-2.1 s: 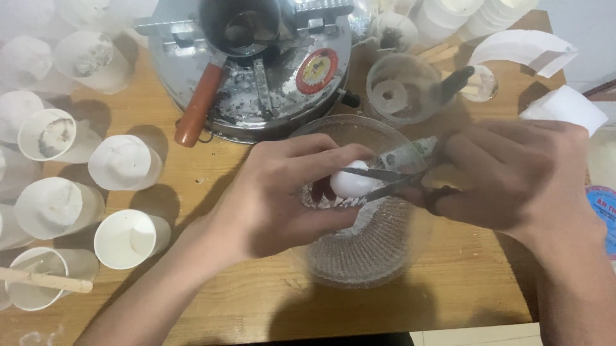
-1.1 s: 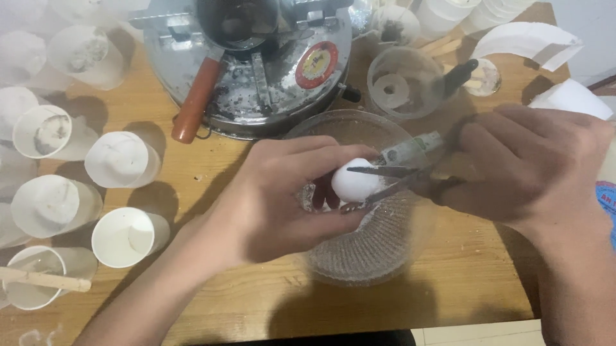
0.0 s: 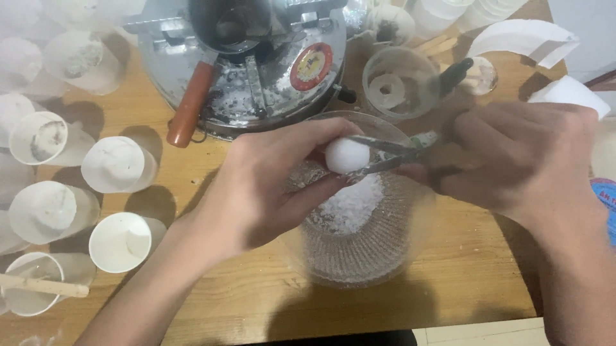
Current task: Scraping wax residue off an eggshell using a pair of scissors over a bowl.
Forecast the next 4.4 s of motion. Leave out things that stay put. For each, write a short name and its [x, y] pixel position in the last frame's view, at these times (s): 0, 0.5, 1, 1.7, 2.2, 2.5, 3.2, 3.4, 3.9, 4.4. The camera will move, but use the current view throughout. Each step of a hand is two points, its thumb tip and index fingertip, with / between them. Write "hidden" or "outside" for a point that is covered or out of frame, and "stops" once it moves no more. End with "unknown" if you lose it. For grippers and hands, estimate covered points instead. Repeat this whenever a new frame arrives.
white wax-coated egg: [347, 155] [347, 168] [345, 171] [343, 171] [343, 166] [345, 168] [342, 162] [344, 165] [344, 161] [344, 160]
left hand: [353, 181]/[352, 133] [352, 184]/[352, 138] [349, 183]/[349, 144] [358, 172]/[352, 149] [347, 179]/[352, 142] [348, 182]/[351, 138] [356, 183]/[347, 138] [353, 188]/[346, 142] [350, 168]/[354, 133] [349, 178]/[355, 137]
right hand: [392, 156]/[471, 157] [387, 169]/[475, 164] [394, 152]/[469, 157] [431, 128]/[484, 168] [446, 117]/[507, 170] [388, 159]/[474, 158] [475, 124]/[517, 170] [390, 165]/[474, 167] [408, 140]/[497, 163] [414, 134]/[477, 159]

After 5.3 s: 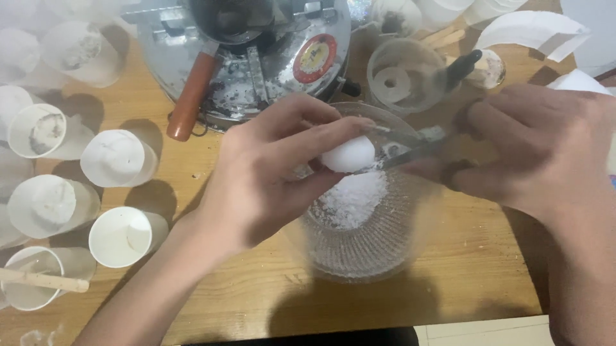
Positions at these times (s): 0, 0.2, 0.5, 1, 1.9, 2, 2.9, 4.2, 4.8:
white wax-coated egg: [348, 154] [346, 151] [351, 154] [352, 157] [350, 157] [354, 161] [351, 159] [353, 155] [359, 163]
left hand: [355, 159]/[364, 122] [356, 160]/[360, 118] [358, 165]/[361, 120] [364, 185]/[358, 135] [369, 186]/[358, 142] [370, 185]/[362, 140] [367, 184]/[361, 129] [355, 170]/[369, 130] [364, 171]/[374, 139]
right hand: [400, 149]/[486, 148] [460, 113]/[504, 166] [392, 159]/[501, 159] [427, 130]/[493, 152] [449, 118]/[508, 165] [413, 132]/[500, 165] [471, 111]/[509, 169] [406, 143]/[491, 148] [398, 146]/[493, 146]

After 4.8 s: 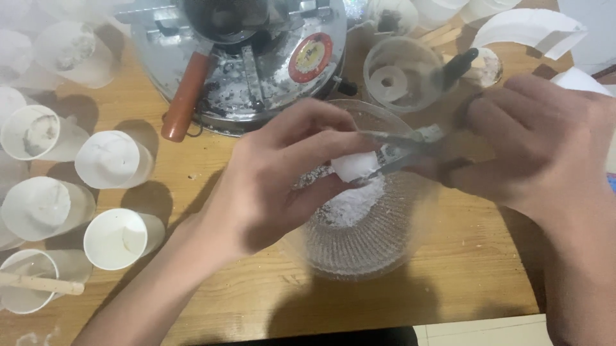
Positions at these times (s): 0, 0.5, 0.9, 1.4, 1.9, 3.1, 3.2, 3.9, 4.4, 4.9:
white wax-coated egg: [354, 163] [348, 153] [340, 156] [340, 157] [343, 158] [349, 163] [349, 165] [346, 165] [344, 166] [335, 151]
black-handled metal scissors: [425, 149] [422, 148] [413, 153] [414, 154] [410, 158] [418, 160] [413, 164] [413, 156] [409, 157] [440, 151]
left hand: [359, 170]/[369, 138] [349, 173]/[356, 127] [355, 174]/[358, 129] [356, 181]/[351, 127] [357, 181]/[359, 136] [352, 178]/[359, 137] [348, 185]/[364, 139] [362, 181]/[370, 134] [363, 189]/[371, 136] [339, 157]/[349, 122]
right hand: [395, 145]/[490, 145] [396, 143]/[497, 152] [436, 113]/[494, 162] [476, 115]/[497, 162] [418, 123]/[487, 165] [412, 128]/[500, 162] [481, 122]/[511, 170] [468, 110]/[507, 164] [454, 116]/[512, 169] [521, 97]/[552, 164]

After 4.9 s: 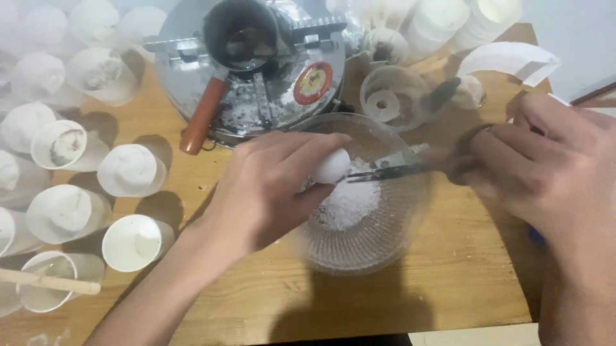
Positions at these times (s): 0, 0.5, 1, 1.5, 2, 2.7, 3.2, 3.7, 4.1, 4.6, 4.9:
white wax-coated egg: [331, 166] [329, 175] [329, 177] [321, 175] [318, 178] [313, 172] [308, 173] [309, 196] [310, 212] [313, 219] [323, 225]
black-handled metal scissors: [424, 168] [450, 172] [489, 157] [414, 247] [437, 221] [423, 229] [460, 187] [456, 211] [449, 218] [479, 247] [429, 238]
left hand: [334, 172]/[343, 142] [336, 176]/[340, 156] [345, 199]/[335, 165] [345, 184]/[322, 160] [353, 186]/[319, 169] [344, 178]/[323, 167] [343, 187]/[333, 149] [331, 227]/[446, 199] [283, 234]/[364, 168] [260, 217]/[385, 174] [285, 211]/[427, 224]
right hand: [490, 122]/[516, 179] [497, 142]/[521, 166] [527, 175]/[544, 142] [397, 278]/[482, 271] [427, 238]/[502, 258] [403, 255]/[484, 266] [509, 199]/[519, 207] [450, 236]/[541, 252] [451, 239]/[547, 269] [481, 303]/[527, 318] [455, 248]/[445, 270]

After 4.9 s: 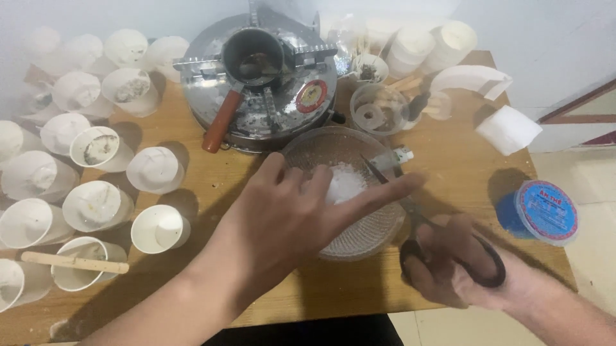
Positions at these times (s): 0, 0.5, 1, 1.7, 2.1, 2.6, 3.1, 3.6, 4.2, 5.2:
white wax-coated egg: [330, 189] [314, 160] [329, 166] [358, 176] [357, 173] [354, 184] [352, 178] [353, 170] [326, 157] [331, 147]
black-handled metal scissors: [416, 216] [421, 224] [449, 243] [428, 170] [427, 169] [439, 169] [435, 168] [441, 177] [481, 139] [418, 101]
left hand: [298, 183]/[408, 179] [274, 171]/[383, 137] [331, 192]/[339, 164] [421, 164]/[392, 194] [415, 158]/[407, 185] [411, 174]/[398, 205] [409, 164]/[385, 203] [416, 157]/[398, 200] [386, 143]/[367, 179] [349, 159]/[358, 103]
right hand: [438, 224]/[430, 241] [489, 231]/[434, 283] [423, 273]/[480, 263] [404, 197]/[469, 177] [392, 205]/[449, 179] [394, 204]/[454, 153] [452, 211]/[438, 178] [451, 155]/[496, 160] [456, 147]/[460, 128] [393, 122]/[412, 118]

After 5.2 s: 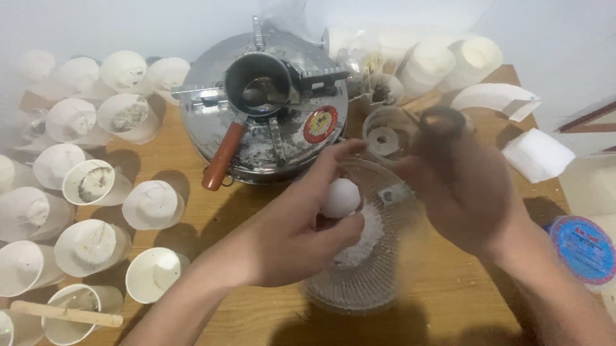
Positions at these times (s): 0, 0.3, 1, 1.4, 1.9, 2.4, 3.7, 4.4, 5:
white wax-coated egg: [340, 198] [342, 193] [353, 198] [352, 197] [355, 202] [351, 201] [351, 202] [348, 196] [350, 195]
black-handled metal scissors: [438, 139] [446, 150] [397, 213] [394, 213] [392, 213] [385, 222] [390, 219] [385, 223] [381, 225]
left hand: [360, 218]/[370, 145] [362, 211]/[363, 150] [368, 228]/[367, 178] [363, 219]/[358, 176] [366, 216]/[360, 180] [363, 212]/[359, 182] [365, 219]/[358, 180] [362, 220]/[354, 173] [362, 211]/[360, 171]
right hand: [409, 161]/[431, 158] [433, 165]/[423, 146] [407, 212]/[398, 193] [402, 216]/[391, 193] [403, 207]/[394, 193] [401, 213]/[388, 201] [401, 211]/[389, 204] [398, 221]/[385, 206] [400, 215]/[383, 205]

